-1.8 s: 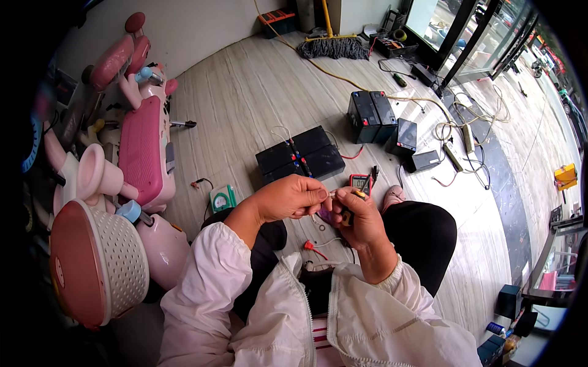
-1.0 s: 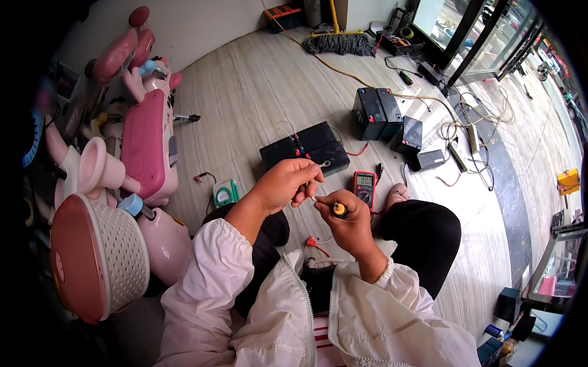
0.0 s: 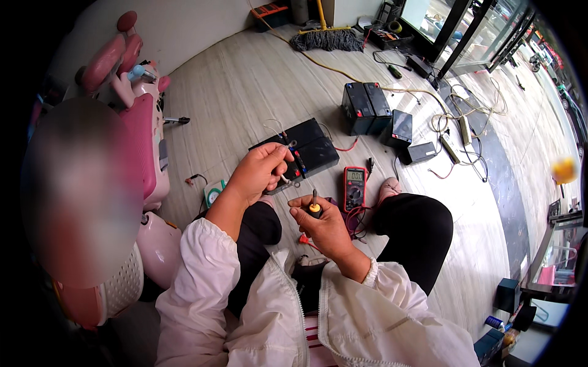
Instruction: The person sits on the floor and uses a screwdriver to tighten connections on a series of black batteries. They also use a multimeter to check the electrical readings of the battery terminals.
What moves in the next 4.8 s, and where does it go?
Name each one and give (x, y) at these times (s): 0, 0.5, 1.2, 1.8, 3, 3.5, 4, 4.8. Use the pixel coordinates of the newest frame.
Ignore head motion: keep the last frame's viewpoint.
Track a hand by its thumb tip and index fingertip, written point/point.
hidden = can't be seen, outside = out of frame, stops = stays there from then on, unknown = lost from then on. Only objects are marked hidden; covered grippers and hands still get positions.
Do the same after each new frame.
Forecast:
black and yellow screwdriver: (315, 208) (317, 190) (297, 143) (298, 144) (291, 141) (292, 144) (288, 142) (288, 140)
short white jumper wire with ring terminals: (281, 173) (247, 146) (284, 166) stops
left hand: (284, 147)/(290, 159) (249, 133)/(253, 137) (283, 156)/(286, 160) stops
right hand: (293, 208)/(295, 206) (311, 199)/(312, 195) (296, 144)/(301, 140) (295, 147)/(299, 142) (291, 144)/(292, 138) (296, 147)/(296, 139) (287, 142)/(288, 134) (285, 141)/(286, 135)

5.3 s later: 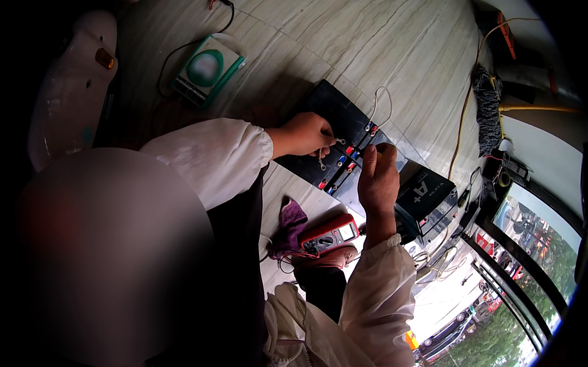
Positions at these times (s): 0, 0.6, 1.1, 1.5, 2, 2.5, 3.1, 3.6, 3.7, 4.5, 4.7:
black and yellow screwdriver: (363, 152) (369, 155) (374, 155) (375, 153) (370, 158) (375, 156) (369, 157) stops

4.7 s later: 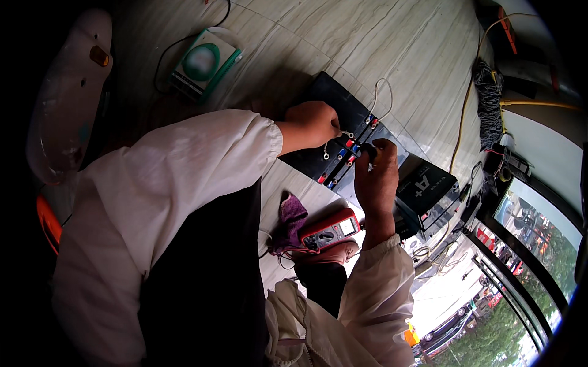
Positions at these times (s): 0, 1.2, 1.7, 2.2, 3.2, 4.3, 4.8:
black and yellow screwdriver: (368, 150) (369, 150) (371, 154) (381, 140) (364, 146) stops
right hand: (363, 153)/(377, 145) (362, 150)/(376, 143) (368, 151)/(377, 149) (366, 150)/(372, 137) (355, 141)/(364, 142) (353, 141)/(362, 140) (350, 145)/(359, 144)

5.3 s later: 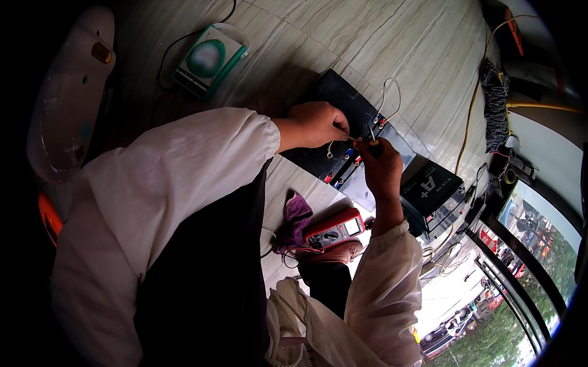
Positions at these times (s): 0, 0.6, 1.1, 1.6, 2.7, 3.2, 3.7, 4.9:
black and yellow screwdriver: (375, 145) (387, 159) (379, 159) (375, 158) (390, 154) (385, 176) (388, 167) (371, 147)
short white jumper wire with ring terminals: (332, 143) (337, 145) (337, 144) (335, 145) (336, 146) (337, 152) (343, 127) (345, 132)
left hand: (346, 139)/(342, 135) (346, 136)/(343, 132) (347, 137)/(343, 134) (348, 138)/(344, 134) (348, 137)/(345, 134) (354, 143)/(348, 144) (348, 126)/(346, 129) (348, 136)/(348, 136)
right hand: (360, 141)/(368, 148) (381, 161)/(390, 155) (373, 160)/(383, 154) (371, 160)/(379, 151) (388, 153)/(394, 147) (392, 159)/(386, 156) (378, 156)/(377, 153) (355, 140)/(360, 142)

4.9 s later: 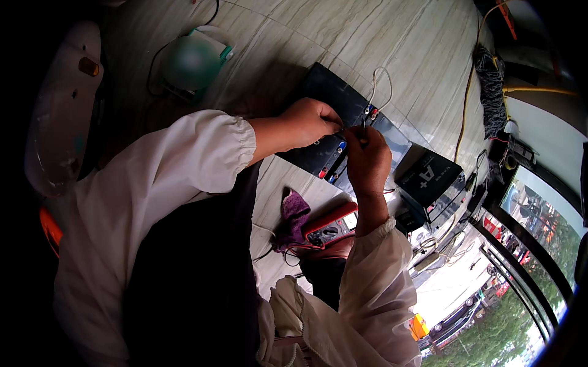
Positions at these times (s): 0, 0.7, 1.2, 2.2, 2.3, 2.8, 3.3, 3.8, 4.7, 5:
black and yellow screwdriver: (364, 139) (376, 150) (368, 153) (364, 150) (364, 150) (366, 145) (365, 143) (369, 141) (371, 140) (374, 136)
short white jumper wire with ring terminals: (336, 126) (317, 147) (319, 148) (321, 149) (321, 149) (327, 149) (326, 147) (339, 124) stops
left hand: (340, 130)/(340, 129) (342, 133)/(342, 133) (343, 129)/(342, 130) (346, 130)/(342, 131) (345, 130)/(342, 131) (346, 130)/(346, 133) (343, 129)/(345, 128) (324, 139)/(328, 133) stops
right hand: (347, 132)/(353, 135) (372, 152)/(376, 142) (362, 154)/(369, 142) (356, 148)/(364, 145) (356, 148)/(364, 145) (362, 146)/(370, 139) (363, 145)/(370, 140) (367, 145)/(379, 135) (365, 134)/(382, 131) (365, 144)/(378, 135)

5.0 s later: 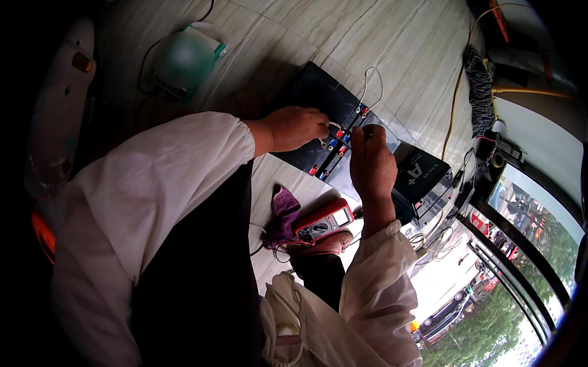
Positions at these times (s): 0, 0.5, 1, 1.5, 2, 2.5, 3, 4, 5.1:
right hand: (356, 142)/(368, 134) (355, 133)/(368, 134) (356, 139)/(368, 133) (359, 133)/(368, 133) (353, 141)/(362, 129) (355, 135)/(370, 133) (348, 134)/(369, 139) (364, 128)/(374, 139) (350, 135)/(356, 136)

